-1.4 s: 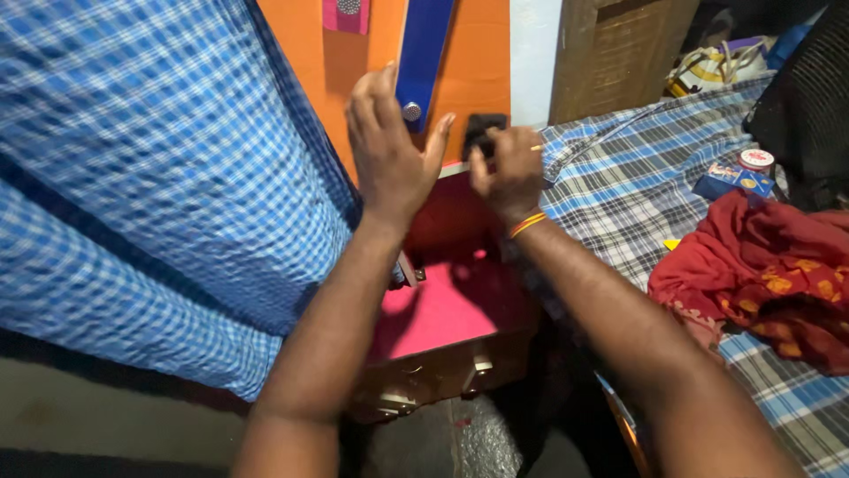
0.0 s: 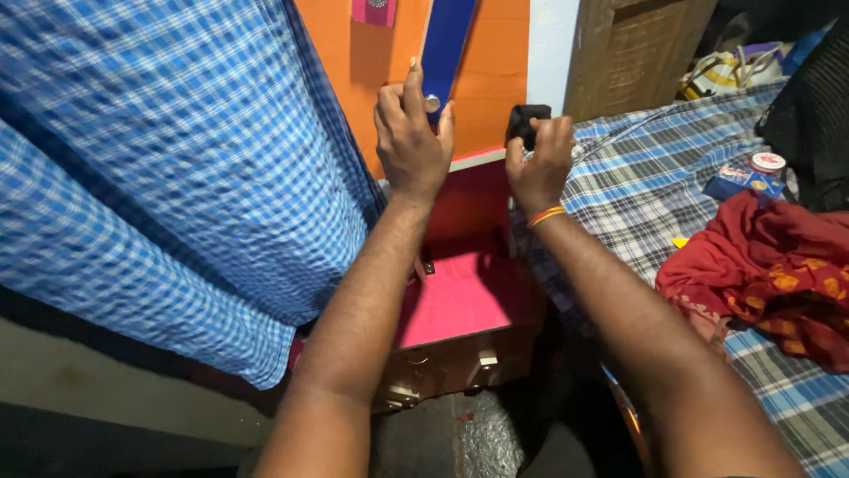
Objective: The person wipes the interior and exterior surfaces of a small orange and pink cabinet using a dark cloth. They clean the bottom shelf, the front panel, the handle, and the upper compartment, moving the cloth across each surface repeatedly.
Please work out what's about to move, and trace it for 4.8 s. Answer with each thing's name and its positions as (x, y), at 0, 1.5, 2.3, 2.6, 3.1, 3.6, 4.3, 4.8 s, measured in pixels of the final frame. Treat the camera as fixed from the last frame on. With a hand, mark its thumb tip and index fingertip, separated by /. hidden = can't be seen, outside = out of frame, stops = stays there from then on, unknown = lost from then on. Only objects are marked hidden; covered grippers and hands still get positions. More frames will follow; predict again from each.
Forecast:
small dark cloth: (528, 123) (362, 147) (393, 108) (403, 145) (365, 88) (401, 57) (345, 43) hidden
left hand: (449, 110)/(414, 63) (378, 161)/(366, 142) (404, 127)/(404, 109) (403, 159)/(405, 143) (372, 108)/(372, 97) (408, 85)/(409, 62) (346, 62)/(345, 44) outside
right hand: (520, 138)/(533, 126) (509, 139)/(542, 101) stops

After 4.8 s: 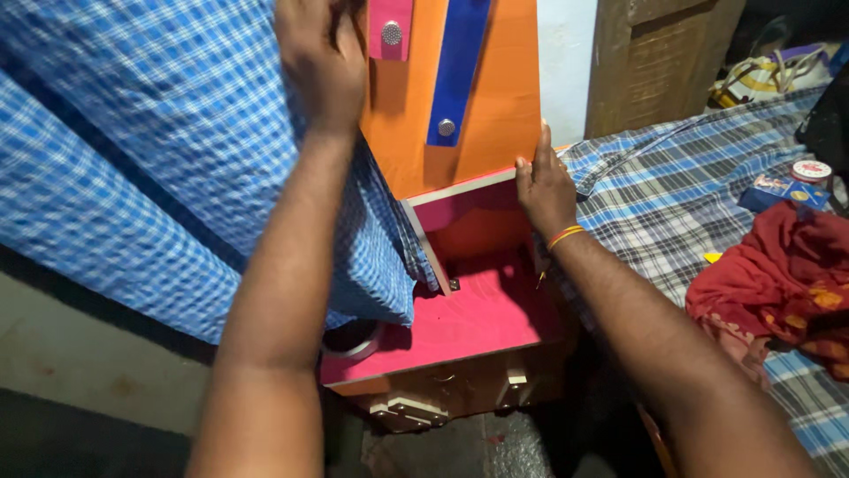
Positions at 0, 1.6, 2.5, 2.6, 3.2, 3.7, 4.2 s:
small dark cloth: hidden (414, 102) hidden hidden (453, 183) (494, 136) (487, 158)
left hand: (342, 23)/(332, 6) (419, 115)/(422, 99) unknown
right hand: (520, 160)/(549, 121) (519, 160)/(548, 122) (520, 161)/(549, 122) (521, 160)/(550, 121) (520, 163)/(551, 123) (488, 181)/(496, 145) (490, 186)/(487, 158)

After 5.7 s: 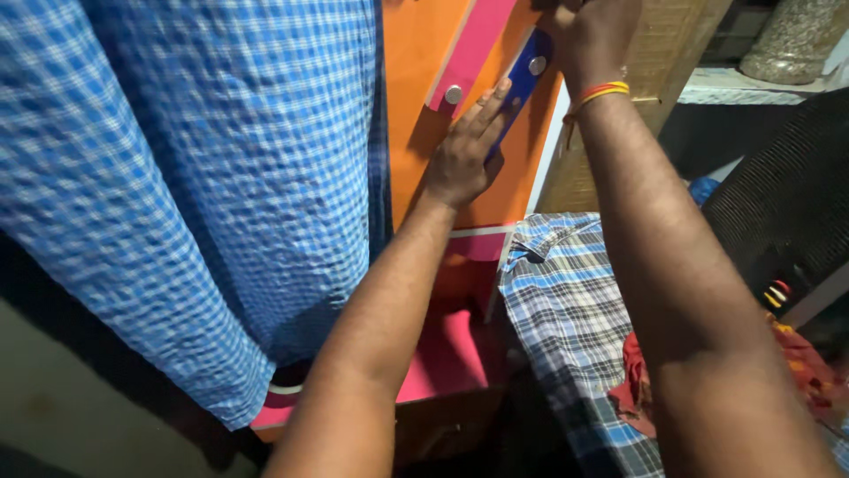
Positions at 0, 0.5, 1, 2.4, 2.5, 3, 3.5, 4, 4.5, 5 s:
small dark cloth: hidden hidden hidden (497, 195) (517, 187) (490, 209) (500, 208) (510, 207) (509, 191) (504, 195)

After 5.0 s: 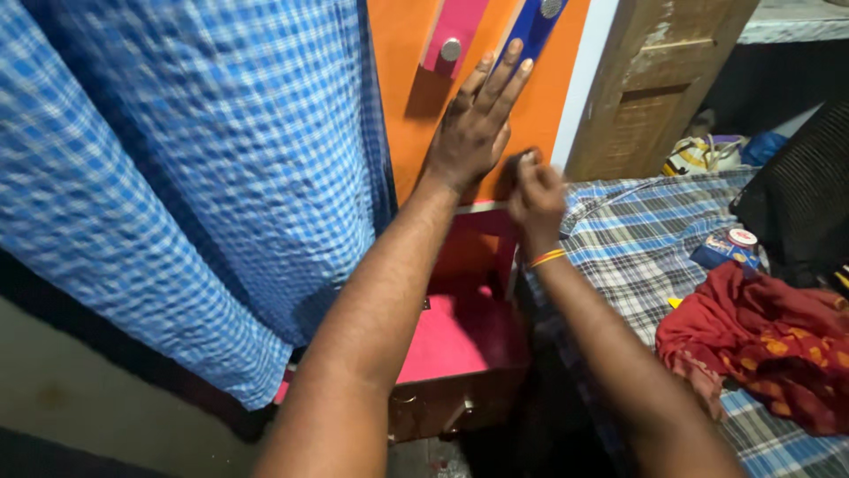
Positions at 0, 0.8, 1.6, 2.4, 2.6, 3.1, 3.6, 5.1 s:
small dark cloth: (521, 166) hidden hidden (529, 173) (535, 175) (506, 176) (514, 165) (381, 115)
left hand: (500, 112)/(529, 64) (502, 119)/(530, 71) (499, 113)/(528, 66) (493, 112)/(521, 64) (497, 115)/(524, 66) (496, 183)/(510, 148) (512, 181)/(519, 166) (381, 137)/(382, 122)
right hand: (517, 189)/(513, 160) (514, 186)/(511, 166) (469, 215)/(465, 205) (529, 183)/(535, 156) (533, 184)/(544, 159) (503, 186)/(507, 164) (544, 176)/(562, 151) (526, 181)/(552, 155)

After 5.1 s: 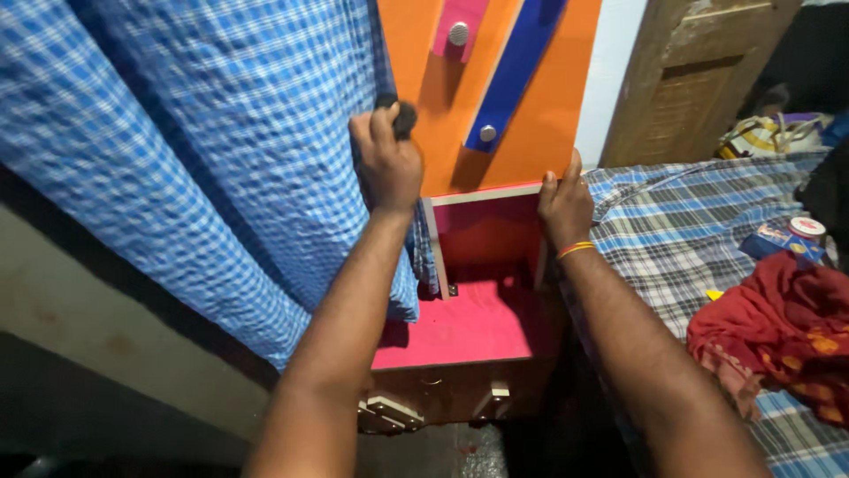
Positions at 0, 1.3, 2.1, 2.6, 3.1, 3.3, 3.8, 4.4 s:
small dark cloth: (398, 114) (461, 81) (487, 52) (505, 32) (480, 104) (493, 90) (493, 79) outside
left hand: (399, 135)/(399, 121) (478, 106)/(478, 97) unknown
right hand: (550, 173)/(577, 145) (550, 178)/(578, 152) (549, 178)/(574, 151) (548, 180)/(573, 155) (554, 178)/(575, 155) (560, 181)/(580, 160) (589, 194)/(603, 179) (591, 135)/(616, 107)

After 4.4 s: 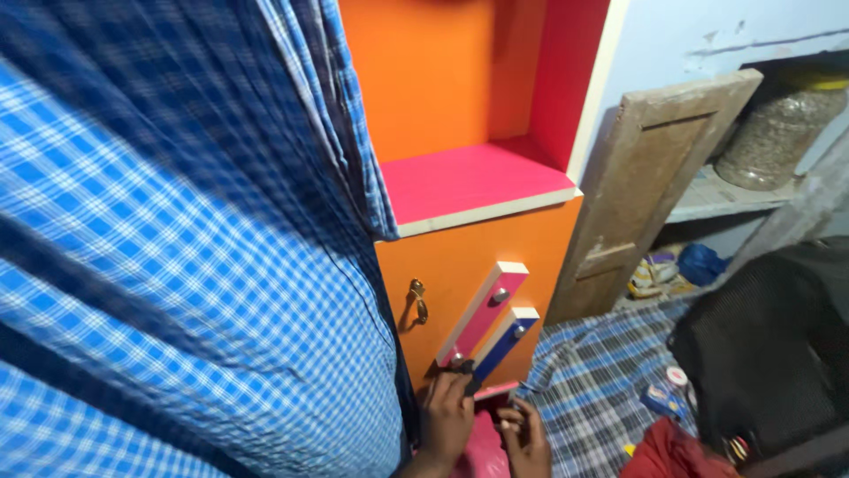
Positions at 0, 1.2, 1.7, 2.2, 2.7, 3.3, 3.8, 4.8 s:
small dark cloth: (459, 368) (475, 261) (491, 269) (496, 270) (510, 276) (504, 284) (500, 276) (495, 265)
left hand: (465, 394)/(468, 376) (457, 302)/(452, 275) (458, 315)/(462, 273) (477, 304)/(487, 261) (496, 292)/(498, 262) (497, 296)/(493, 268) (486, 282)/(484, 262) (491, 277)/(485, 257)
right hand: (505, 419)/(516, 397) (486, 274)/(485, 257) (508, 285)/(498, 266) (513, 291)/(498, 274) (514, 285)/(509, 270) (511, 300)/(502, 273) (505, 291)/(498, 275) (512, 284)/(498, 267)

